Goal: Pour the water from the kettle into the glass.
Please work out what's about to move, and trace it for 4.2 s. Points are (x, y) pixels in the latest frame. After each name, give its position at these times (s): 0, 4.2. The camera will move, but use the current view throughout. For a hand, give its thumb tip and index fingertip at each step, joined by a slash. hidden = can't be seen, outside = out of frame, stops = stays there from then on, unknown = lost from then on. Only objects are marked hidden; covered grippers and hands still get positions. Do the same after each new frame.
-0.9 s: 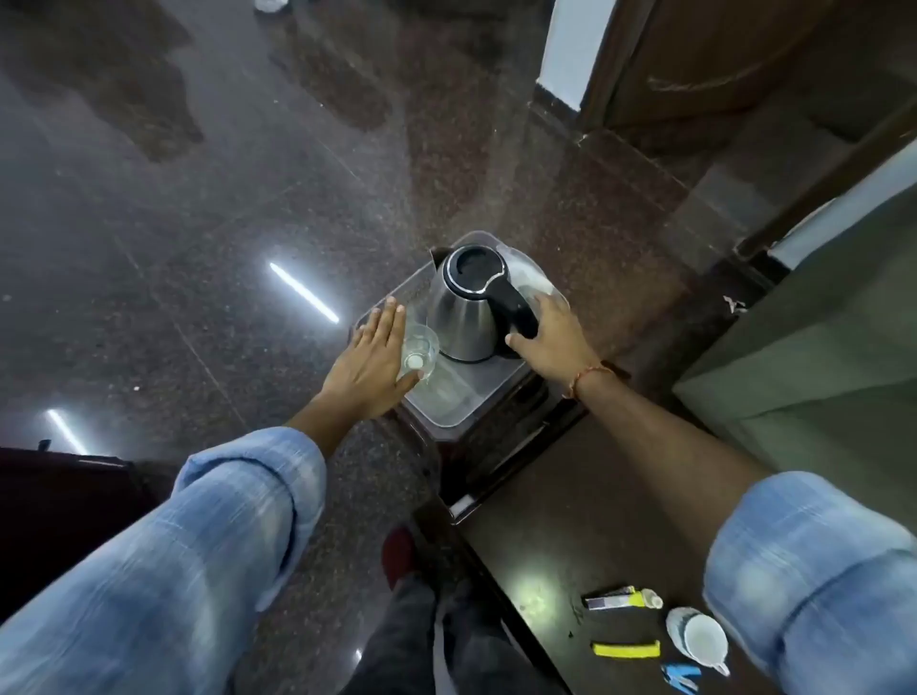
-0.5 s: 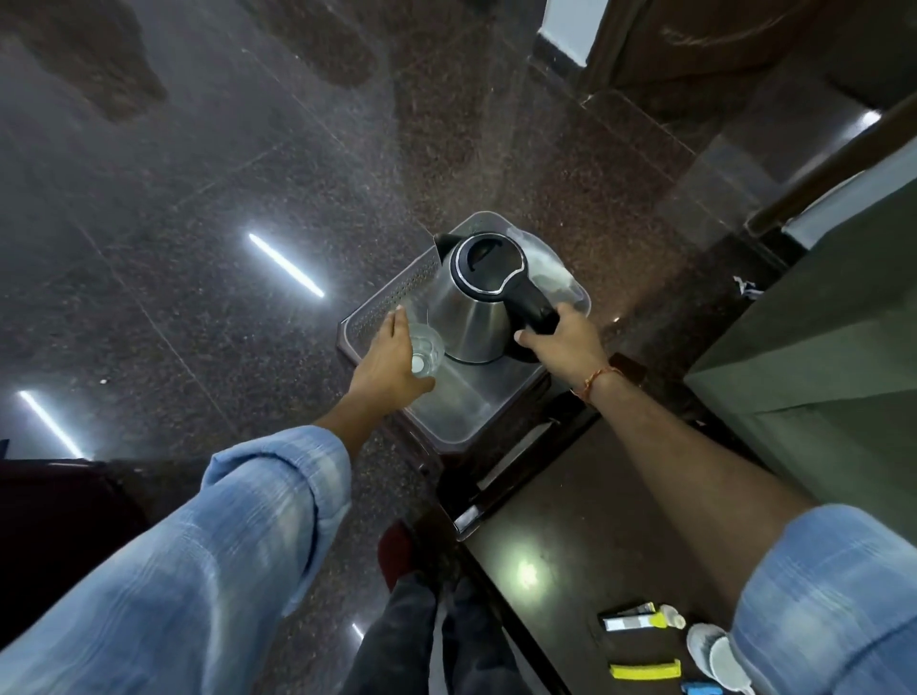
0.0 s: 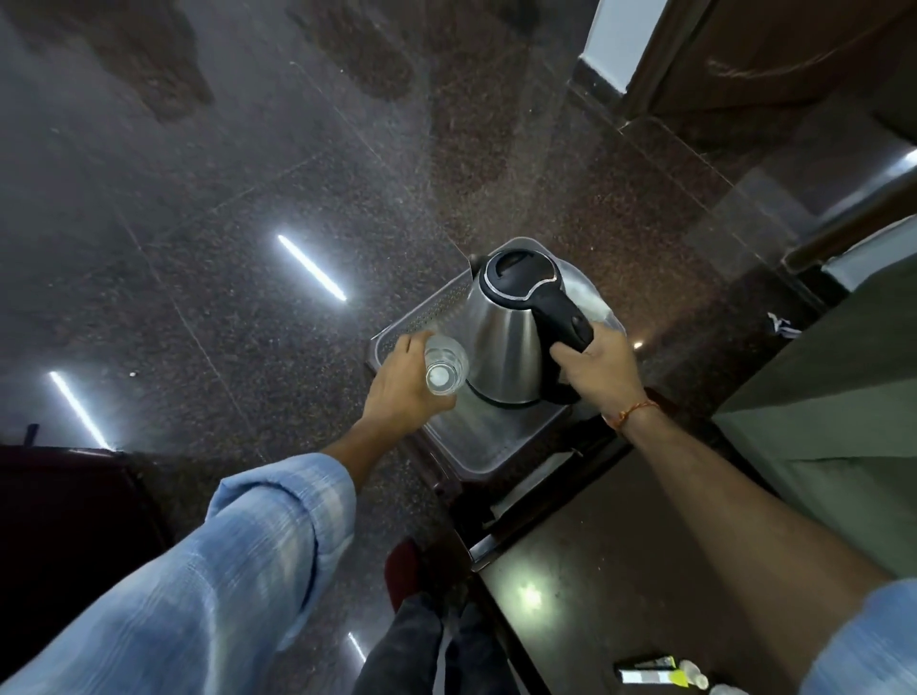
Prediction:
steel kettle with black handle: (516, 327) outside
clear drinking glass: (443, 367) (509, 340)
left hand: (455, 400)/(431, 334) (555, 425)/(502, 257)
right hand: (557, 349)/(571, 358) outside

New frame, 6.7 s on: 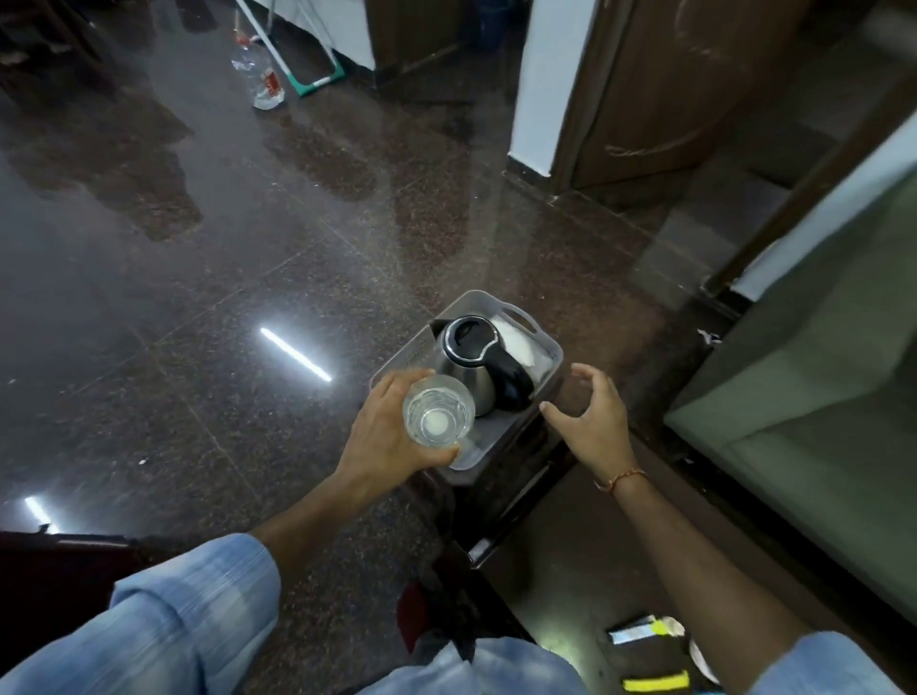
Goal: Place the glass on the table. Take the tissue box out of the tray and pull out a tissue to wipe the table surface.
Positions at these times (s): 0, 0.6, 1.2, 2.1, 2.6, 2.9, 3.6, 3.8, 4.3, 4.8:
clear drinking glass: (438, 413) (594, 459) (843, 622) (794, 674) (784, 672) stops
left hand: (461, 457)/(439, 375) (614, 517)/(620, 431) outside/(916, 622) outside/(827, 663) outside/(816, 659) outside/(822, 637) outside/(833, 632) outside/(835, 635) outside/(814, 605) (620, 513)/(635, 413)
right hand: (542, 404)/(568, 367) (729, 513)/(776, 487) outside outside outside outside outside outside outside (770, 498)/(812, 474)

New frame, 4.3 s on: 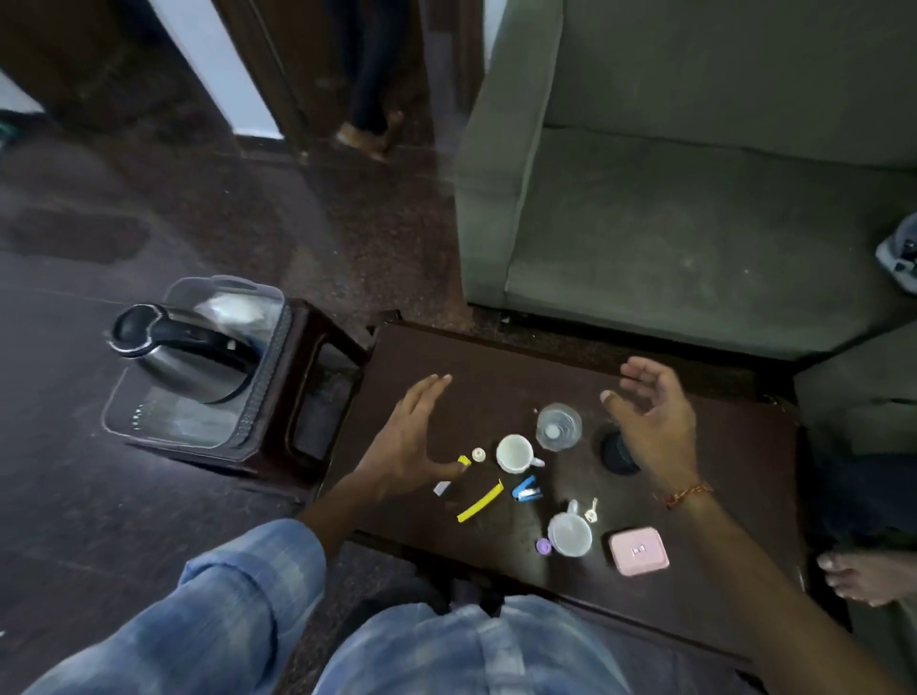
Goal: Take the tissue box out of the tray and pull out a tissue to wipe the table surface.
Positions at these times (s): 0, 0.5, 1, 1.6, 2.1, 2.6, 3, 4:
clear zip bag with blue seal: (234, 314) (234, 314) (234, 314) (229, 314) (187, 281) (87, 211) (158, 279) (510, 370)
white tissue: (234, 310) (234, 310) (234, 310) (224, 306) (177, 266) (113, 144) (192, 257) hidden
left hand: (464, 466)/(446, 373) (243, 397)/(198, 309) (115, 361)/(67, 284) (136, 353)/(82, 287) (123, 348)/(72, 289) outside/(17, 248) (24, 251)/(41, 266) (465, 385)/(488, 371)
right hand: (602, 393)/(627, 361) (347, 314)/(357, 278) (210, 299)/(220, 268) (246, 318)/(250, 303) (214, 266)/(204, 268) (172, 206)/(167, 195) (279, 318)/(305, 304) (490, 417)/(451, 396)

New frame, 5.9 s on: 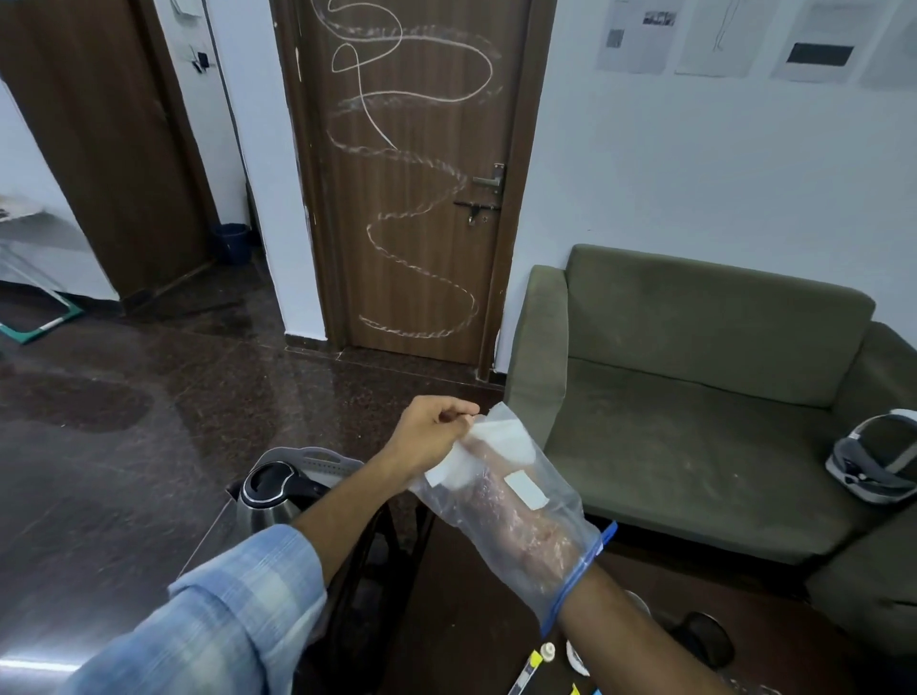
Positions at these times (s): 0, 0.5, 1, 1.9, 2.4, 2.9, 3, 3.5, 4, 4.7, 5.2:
clear zip bag with blue seal: (513, 513) (511, 515) (501, 485) (591, 504) (642, 522) (621, 524) (623, 528) (629, 526) (633, 551) (635, 492) (650, 477)
white tissue: hidden hidden (517, 486) (794, 601) (757, 628) (712, 639) stops
left hand: (468, 417)/(481, 408) (457, 422)/(473, 415) (438, 419)/(453, 410) (524, 446)/(538, 438) (576, 480)/(578, 470) (569, 497)/(567, 485) (569, 499)/(567, 487) (571, 502)/(578, 489) (571, 523)/(578, 512) (576, 502)/(572, 486) (584, 434)/(581, 449)

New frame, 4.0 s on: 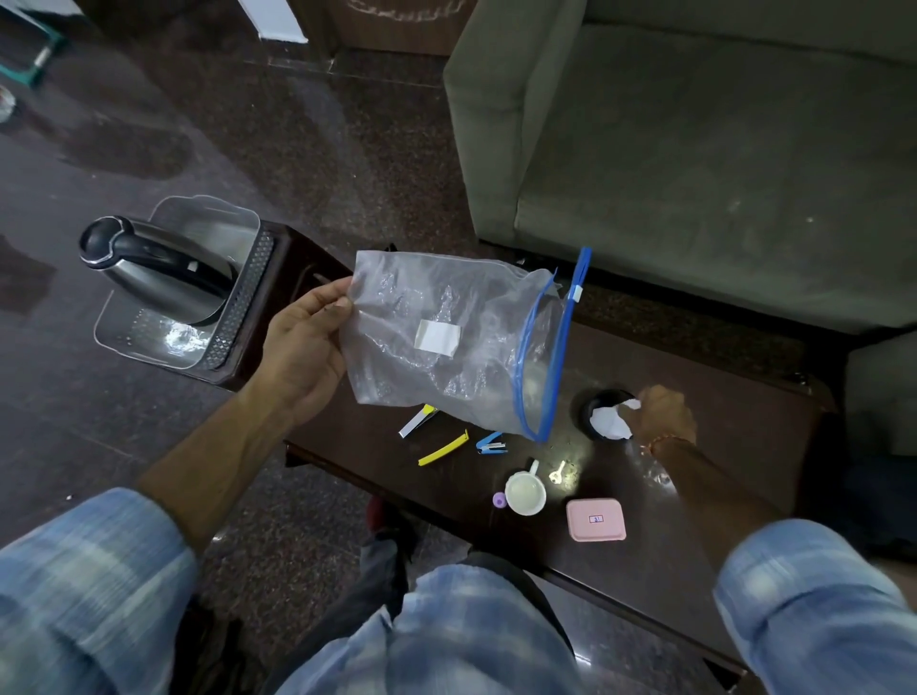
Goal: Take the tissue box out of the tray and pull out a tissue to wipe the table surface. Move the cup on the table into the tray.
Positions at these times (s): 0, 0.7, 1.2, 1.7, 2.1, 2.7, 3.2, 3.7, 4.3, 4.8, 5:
clear zip bag with blue seal: (451, 338) (444, 261) (377, 245) (394, 280) (444, 312) (577, 378) (742, 396) (693, 454) (681, 457) stops
left hand: (349, 303)/(362, 288) (316, 279)/(328, 255) (146, 169)/(233, 196) (247, 246)/(229, 227) (297, 235)/(292, 258) (505, 357)/(524, 329) (521, 386)/(541, 364) (495, 424)/(508, 416) (485, 462)/(500, 446) (459, 450)/(471, 428) (458, 444)/(472, 418)
right hand: (624, 410)/(643, 408) (412, 391)/(453, 329) (366, 264)/(337, 241) (421, 300)/(440, 256) (528, 332)/(494, 342) (627, 440)/(661, 387) (750, 487)/(764, 464) (675, 491)/(696, 480) (658, 508)/(677, 495) (573, 499)/(594, 482) (527, 491)/(549, 472)

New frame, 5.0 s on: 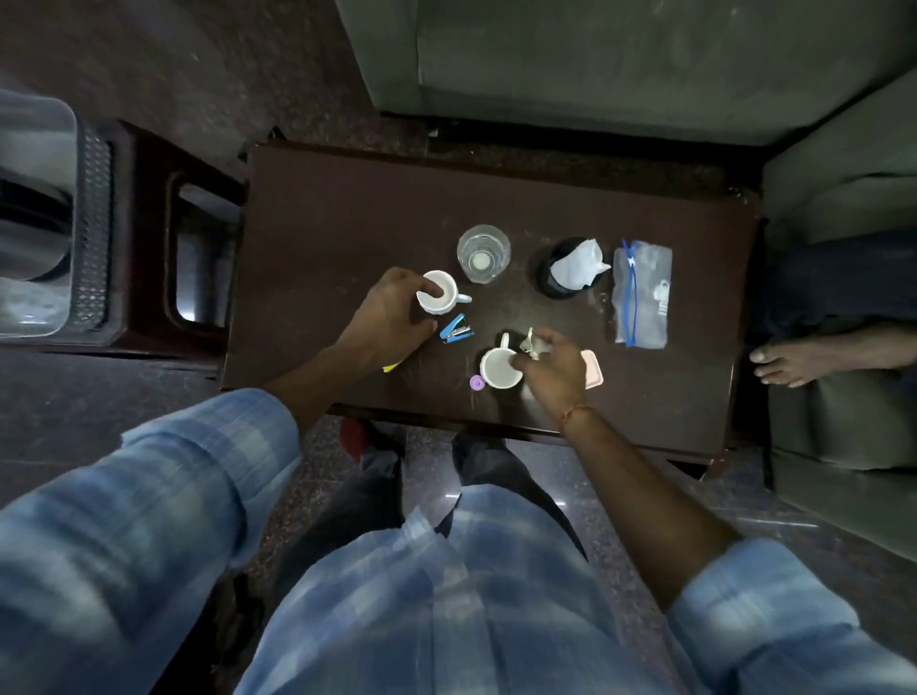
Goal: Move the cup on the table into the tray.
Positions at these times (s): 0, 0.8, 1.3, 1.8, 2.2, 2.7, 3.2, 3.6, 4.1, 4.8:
small white cup: (437, 292) (441, 297) (201, 321) outside outside outside outside outside outside outside
small white cup: (502, 367) (493, 360) (295, 335) outside outside outside (37, 296) (56, 302) (30, 294) (36, 296)
left hand: (427, 328)/(434, 297) (428, 313)/(435, 270) (162, 371)/(137, 299) outside outside outside outside outside outside outside
right hand: (508, 360)/(526, 335) (469, 374)/(506, 349) (301, 364)/(266, 318) outside outside outside (27, 313)/(7, 276) (44, 319)/(24, 282) (16, 317)/(7, 265) (151, 391)/(181, 344)

